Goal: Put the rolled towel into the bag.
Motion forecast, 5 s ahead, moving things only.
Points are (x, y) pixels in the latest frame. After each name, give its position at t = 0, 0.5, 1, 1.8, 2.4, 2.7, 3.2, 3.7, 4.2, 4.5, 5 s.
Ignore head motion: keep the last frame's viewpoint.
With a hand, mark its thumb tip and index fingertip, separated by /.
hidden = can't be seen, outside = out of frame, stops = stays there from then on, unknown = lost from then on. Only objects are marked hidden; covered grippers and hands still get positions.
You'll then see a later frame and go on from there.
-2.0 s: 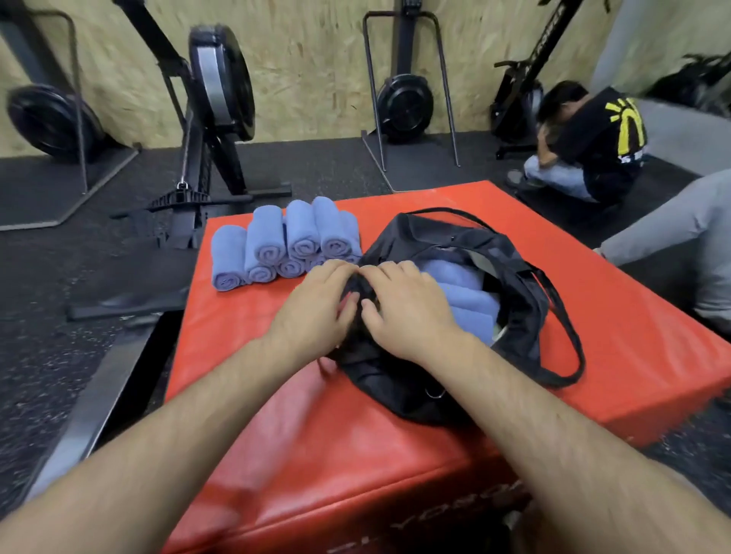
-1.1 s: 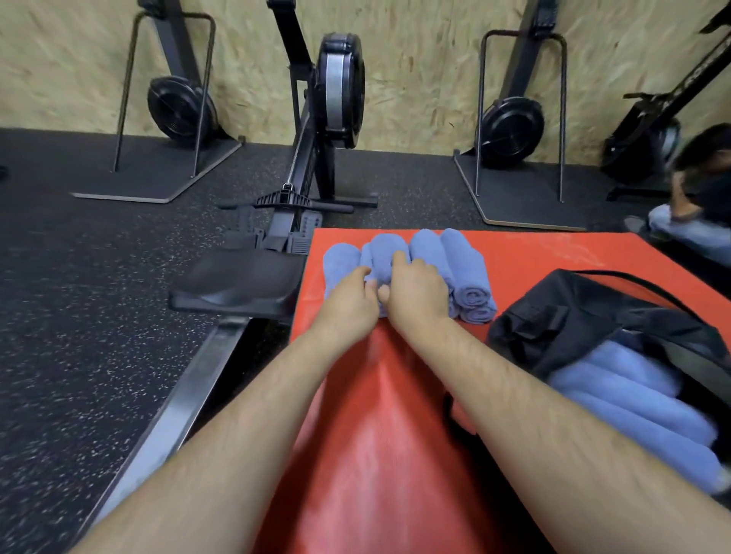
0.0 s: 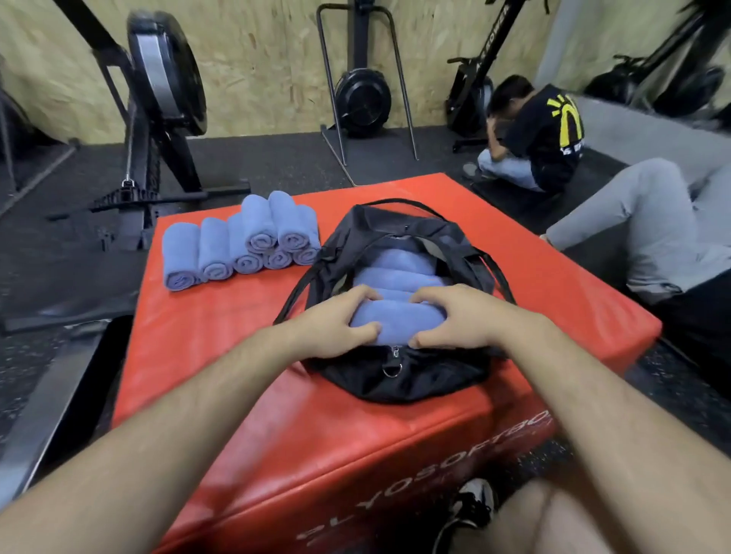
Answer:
black duffel bag: (397, 303) (397, 303) (397, 303) (397, 303) (397, 303) (397, 303) (397, 303) (399, 297) (410, 304) (413, 309) (415, 310)
rolled blue towel: (396, 320) (399, 330) (409, 304) stops
rolled blue towel: (258, 222) (258, 222) (258, 222) (258, 222) (253, 212) (258, 227) (355, 313) (399, 321) (402, 339) (417, 365) (443, 375)
left hand: (376, 328)/(375, 303) (379, 333)/(374, 322) (383, 334)/(382, 289) (286, 253)/(287, 259) (257, 219)/(249, 227) (267, 237)/(242, 224) (334, 338)/(346, 295) (358, 350)/(357, 329) (345, 331)/(358, 334) (367, 338)/(367, 339) (406, 367)/(406, 339)
right hand: (412, 344)/(411, 310) (411, 346)/(418, 327) (388, 343)/(403, 286) (299, 263)/(302, 255) (259, 230)/(260, 230) (275, 253)/(264, 240) (361, 340)/(360, 292) (411, 339)/(402, 290) (407, 345)/(380, 311) (404, 376)/(379, 341) (425, 381)/(440, 348)

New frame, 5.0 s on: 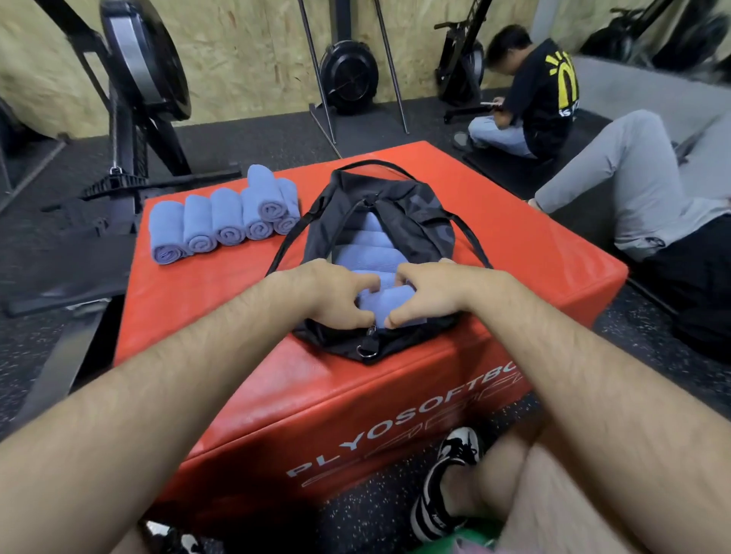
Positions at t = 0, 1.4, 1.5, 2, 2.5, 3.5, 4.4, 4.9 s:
rolled blue towel: (386, 304) (397, 290) (402, 281) (381, 266) stops
rolled blue towel: (266, 192) (266, 192) (266, 192) (266, 192) (266, 192) (262, 184) (353, 214) (374, 238)
left hand: (372, 314)/(374, 291) (393, 302)/(402, 307) (398, 307)/(406, 319) (334, 254)/(342, 256) (303, 222)/(314, 220) (253, 205)/(255, 203) (331, 230)/(341, 186) (346, 223)/(343, 194)
right hand: (387, 324)/(405, 296) (434, 264)/(407, 276) (437, 270)/(411, 284) (428, 269)/(415, 255) (438, 221)/(436, 201) (258, 206)/(264, 194) (375, 228)/(357, 185) (394, 245)/(397, 219)

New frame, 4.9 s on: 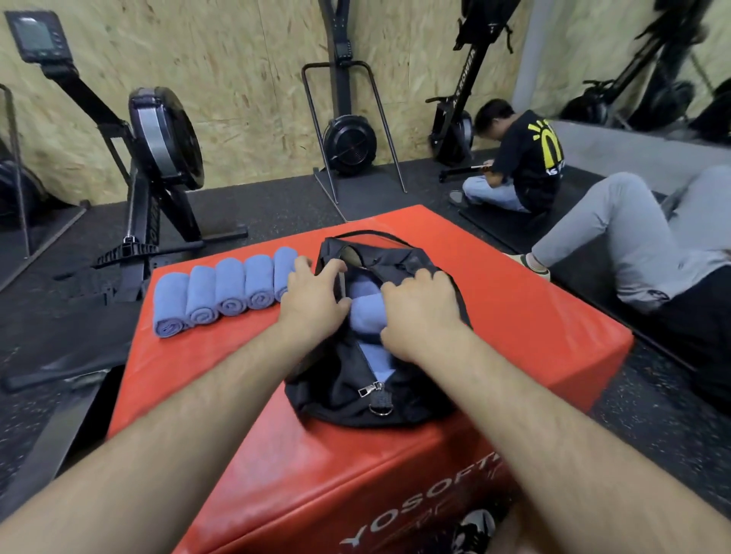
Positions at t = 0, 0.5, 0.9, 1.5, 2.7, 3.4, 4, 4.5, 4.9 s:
black duffel bag: (377, 337) (371, 331) (373, 321) (367, 327) (359, 318) (359, 318) (359, 318) (366, 328) (368, 331)
rolled blue towel: (371, 312) (365, 289) (372, 271) (359, 270) (347, 263) stops
rolled blue towel: (286, 271) (286, 271) (286, 271) (286, 271) (285, 265) (274, 257) (359, 253) (360, 290) (350, 287)
left hand: (343, 298)/(340, 270) (314, 275)/(330, 256) (316, 248)/(331, 225) (309, 269)/(320, 247) (234, 302)/(240, 284) (253, 290)/(251, 254) (321, 304)/(318, 264) (311, 296)/(317, 277) (303, 301)/(312, 281)
right hand: (390, 322)/(392, 295) (394, 302)/(389, 273) (388, 279)/(376, 251) (369, 287)/(359, 251) (284, 286)/(285, 272) (275, 303)/(266, 283) (373, 275)/(366, 236) (370, 296)/(359, 277) (361, 293)/(354, 266)

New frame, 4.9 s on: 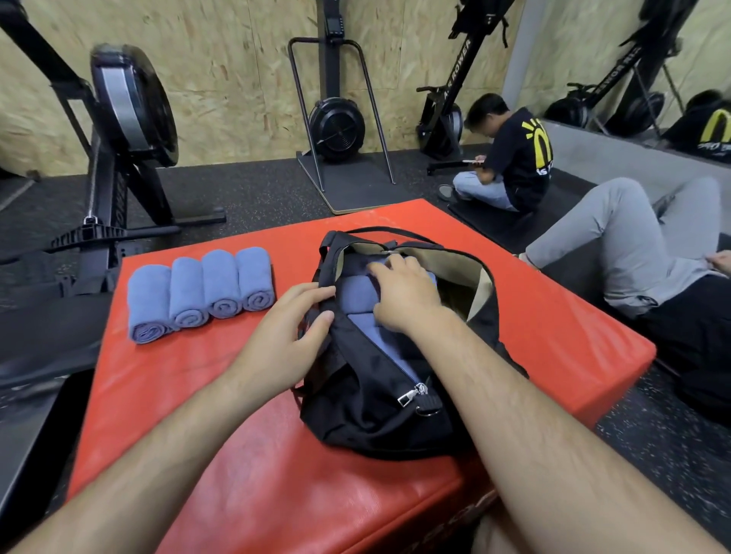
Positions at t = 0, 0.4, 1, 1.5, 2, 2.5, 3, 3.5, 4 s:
black duffel bag: (400, 348) (400, 339) (400, 339) (400, 339) (400, 339) (400, 339) (401, 343) (402, 331) (402, 331)
rolled blue towel: (371, 294) (390, 288) stops
rolled blue towel: (255, 279) (255, 279) (246, 269) (231, 259) (323, 308) (427, 291) (388, 308) (405, 313) (405, 313)
left hand: (327, 313)/(337, 289) (274, 297)/(282, 277) (221, 308)/(220, 287) (242, 268)/(226, 256) (319, 335)/(307, 279) (368, 336)/(372, 309) (333, 319)/(346, 307) (235, 289)/(245, 278) (177, 306)/(180, 295)
right hand: (384, 301)/(374, 269) (288, 296)/(286, 282) (246, 295)/(251, 277) (235, 307)/(233, 275) (353, 326)/(332, 279) (433, 306)/(430, 273) (389, 328)/(379, 304) (249, 298)/(247, 283) (210, 302)/(220, 280)

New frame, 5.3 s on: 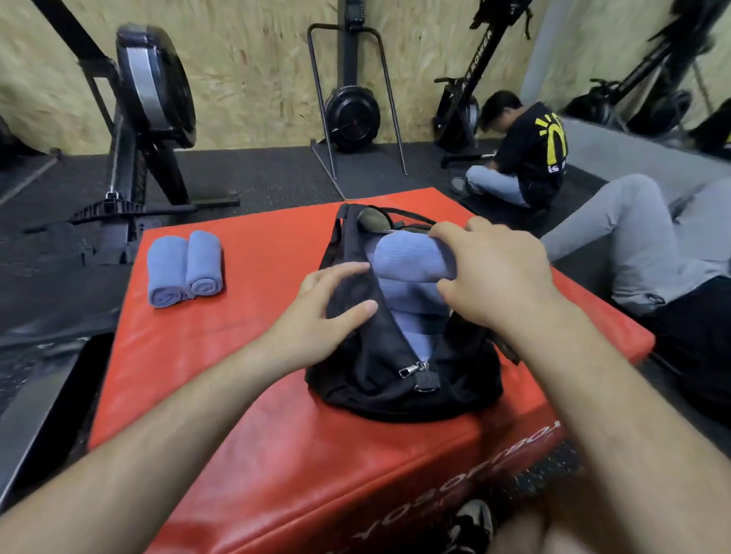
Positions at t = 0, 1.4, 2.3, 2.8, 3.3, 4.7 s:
black duffel bag: (402, 320) (402, 320) (402, 320) (402, 320) (402, 317) (399, 304)
rolled blue towel: (413, 256) (420, 323) stops
rolled blue towel: (204, 263) (204, 263) (210, 246) (309, 302) (405, 272) hidden
left hand: (369, 305)/(367, 264) (233, 259)/(236, 245) (190, 248)/(188, 254) (291, 326)/(309, 276) (364, 309)/(366, 295) (129, 291)/(129, 271)
right hand: (446, 276)/(436, 237) (237, 259)/(236, 241) (215, 275)/(225, 251) (340, 315)/(309, 273) (434, 287)/(427, 256) (152, 281)/(163, 263)

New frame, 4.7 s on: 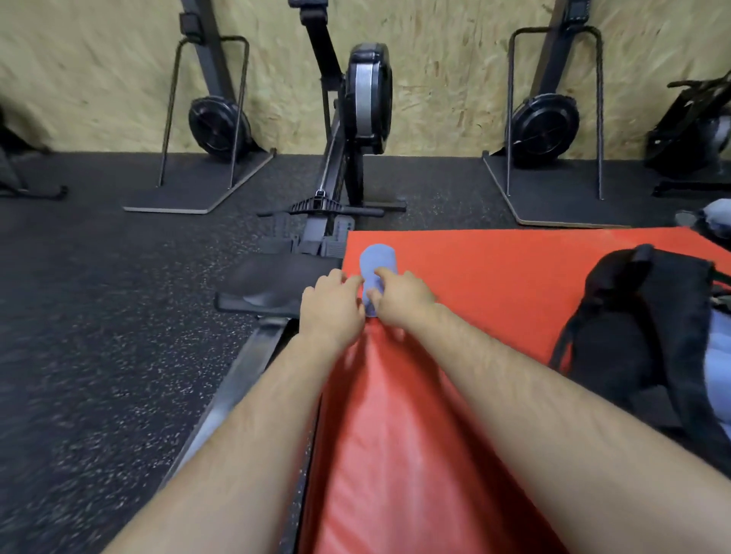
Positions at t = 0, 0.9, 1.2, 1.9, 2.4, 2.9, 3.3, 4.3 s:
black duffel bag: (651, 354) (651, 354) (651, 354) (651, 354) (643, 424) (624, 412) (613, 415) (628, 407)
rolled blue towel: (377, 272) (577, 301) (714, 370) outside outside outside stops
left hand: (357, 299)/(357, 279) (564, 342)/(581, 293) outside outside outside outside outside outside
right hand: (373, 292)/(380, 275) (623, 378)/(600, 304) outside outside outside outside outside outside

